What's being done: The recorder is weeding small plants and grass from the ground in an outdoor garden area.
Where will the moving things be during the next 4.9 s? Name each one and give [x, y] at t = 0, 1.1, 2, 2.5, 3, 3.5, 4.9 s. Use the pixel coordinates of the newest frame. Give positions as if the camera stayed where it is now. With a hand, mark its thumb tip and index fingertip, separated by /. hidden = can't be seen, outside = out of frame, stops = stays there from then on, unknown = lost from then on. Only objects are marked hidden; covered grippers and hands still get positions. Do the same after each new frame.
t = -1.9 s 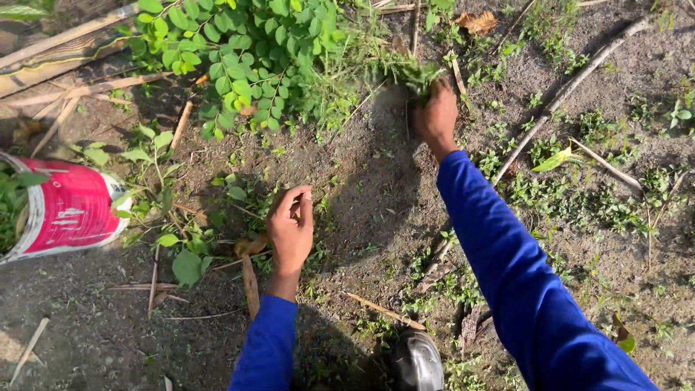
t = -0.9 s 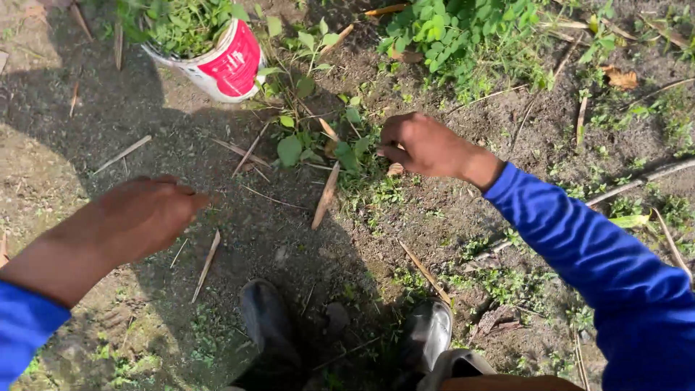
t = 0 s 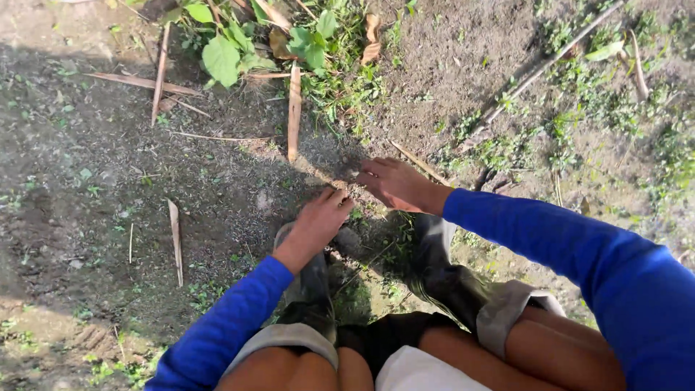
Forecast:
thin tan bamboo sliver: [420, 164] [402, 159] [399, 149] [375, 134] stops
left hand: [336, 218]/[349, 202] [355, 193]/[365, 182] [367, 237]/[371, 215] [371, 234]/[371, 230] [380, 238]/[382, 231] [358, 247]/[355, 242] [440, 140]/[416, 126]
right hand: [370, 192]/[359, 178] [410, 177]/[405, 173] [409, 187]/[408, 179] [400, 206]/[404, 198] [396, 230]/[387, 221] [410, 246]/[394, 237] [465, 121]/[476, 104]

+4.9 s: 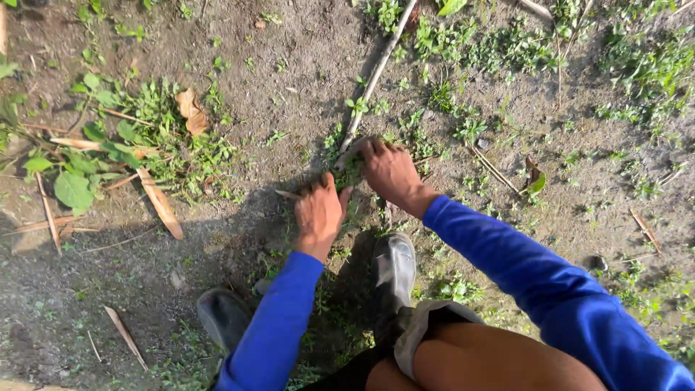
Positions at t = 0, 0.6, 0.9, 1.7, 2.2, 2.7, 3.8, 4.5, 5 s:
long gray branch: [386, 56] [386, 56] [386, 56] [386, 56] [414, 14] [404, 13] stops
clump of small weeds and grass: hidden hidden [362, 91] [406, 96] [386, 99] [418, 130] [419, 129] [417, 131] [439, 103]
left hand: [349, 187]/[324, 181] [342, 183]/[339, 183] [341, 149]/[335, 163] [343, 153]/[344, 132] [338, 140]/[339, 137] [382, 147]/[383, 127] [377, 157]/[386, 142] [394, 141]/[398, 130] [403, 129]/[400, 119]
right hand: [359, 165]/[366, 142] [363, 153]/[369, 154] [351, 103]/[371, 94] [409, 99]/[414, 99] [391, 107]/[385, 87] [423, 136]/[422, 130] [428, 139]/[427, 118] [417, 136]/[422, 137] [446, 107]/[455, 108]

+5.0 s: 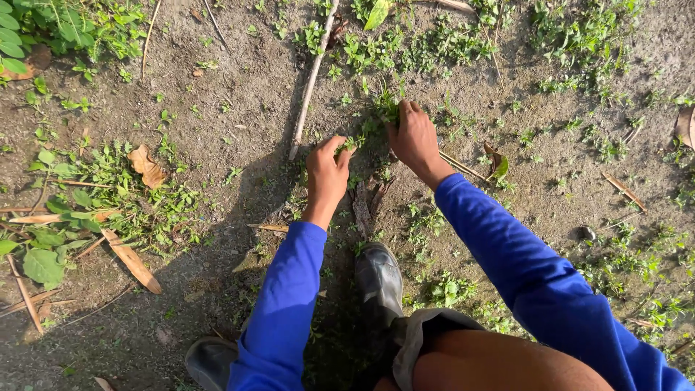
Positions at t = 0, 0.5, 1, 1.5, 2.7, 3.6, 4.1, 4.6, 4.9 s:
clump of small weeds and grass: [375, 119] [367, 123] [346, 133] [371, 127] stops
left hand: [350, 149]/[345, 140] [351, 149]/[346, 142] [344, 142]/[339, 134] [365, 141]/[354, 122] [414, 125]/[416, 120] [413, 203]/[410, 200] [397, 212]/[397, 211] [412, 160]/[401, 144] [394, 155]/[399, 137]
right hand: [389, 118]/[398, 117] [379, 100]/[389, 107] [384, 106]/[385, 118] [393, 129]/[394, 110] [456, 129]/[463, 140] [429, 210]/[441, 216] [435, 177]/[445, 182] [429, 178]/[440, 176] [435, 159]/[451, 164]

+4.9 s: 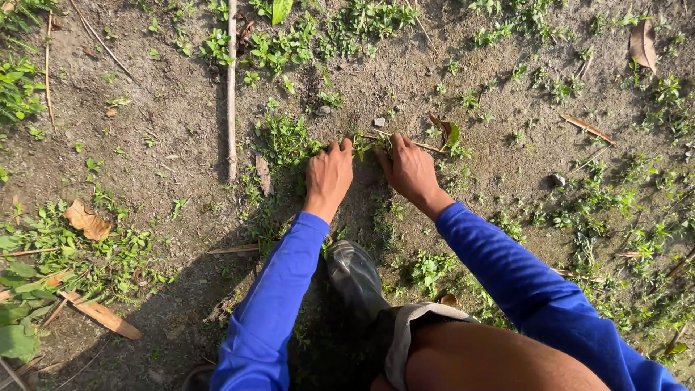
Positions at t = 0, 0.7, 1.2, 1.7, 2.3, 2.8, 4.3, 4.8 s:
long gray branch: [232, 56] [232, 56] [215, 46] [192, 36] [120, 4] stops
clump of small weeds and grass: [287, 141] [280, 141] [300, 166] stops
left hand: [341, 156]/[340, 137] [293, 166]/[281, 154] [250, 149]/[240, 139] [192, 130]/[182, 121] [161, 122]/[138, 98] [186, 118]/[174, 104] outside outside
right hand: [378, 150]/[396, 151] [304, 177]/[304, 148] [256, 87]/[259, 71] [256, 53]/[268, 59] [203, 56]/[202, 46] [206, 30]/[209, 20] outside unknown

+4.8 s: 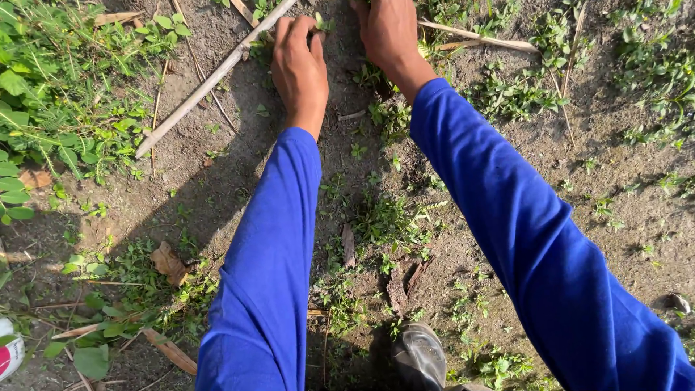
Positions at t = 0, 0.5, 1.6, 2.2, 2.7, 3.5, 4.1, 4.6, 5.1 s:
tapered pale stick: [483, 39] [483, 39] [547, 125] [543, 158] [586, 385] stops
yellow-green leaf: [379, 79] [379, 79] [417, 121] hidden hidden hidden [395, 212] stops
left hand: [317, 33]/[311, 28] [340, 44]/[335, 42] [386, 152]/[403, 135] [384, 131]/[395, 114] [383, 172]/[372, 157] [381, 156]/[374, 152] [368, 221]/[361, 198] [376, 214]/[377, 194] [381, 214]/[384, 195]

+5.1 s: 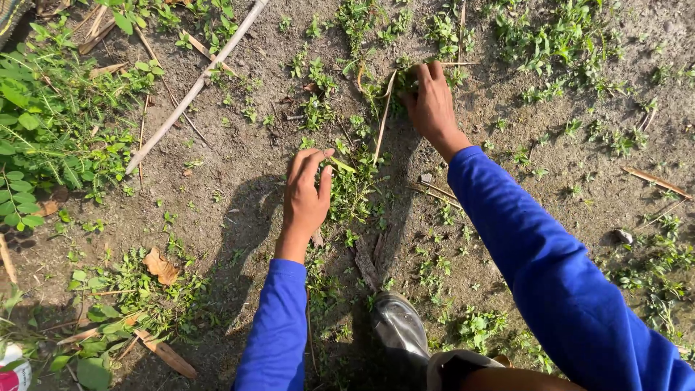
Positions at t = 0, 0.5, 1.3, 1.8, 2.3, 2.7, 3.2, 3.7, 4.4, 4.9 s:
left hand: [328, 167]/[329, 151] [333, 165]/[335, 153] [349, 162]/[346, 149] [330, 167]/[332, 152] [312, 187]/[312, 174] [270, 232]/[266, 220] [239, 273]/[228, 263] [236, 270]/[224, 260] [213, 304]/[197, 293] [214, 299]/[214, 298]
right hand: [404, 90]/[415, 69] [402, 82]/[402, 81] [389, 109]/[388, 94] [388, 107]/[390, 103] [373, 107]/[375, 103] [364, 166]/[355, 154] [281, 244]/[274, 237] [263, 262]/[255, 258] [277, 263]/[277, 256] [274, 260]/[273, 256]

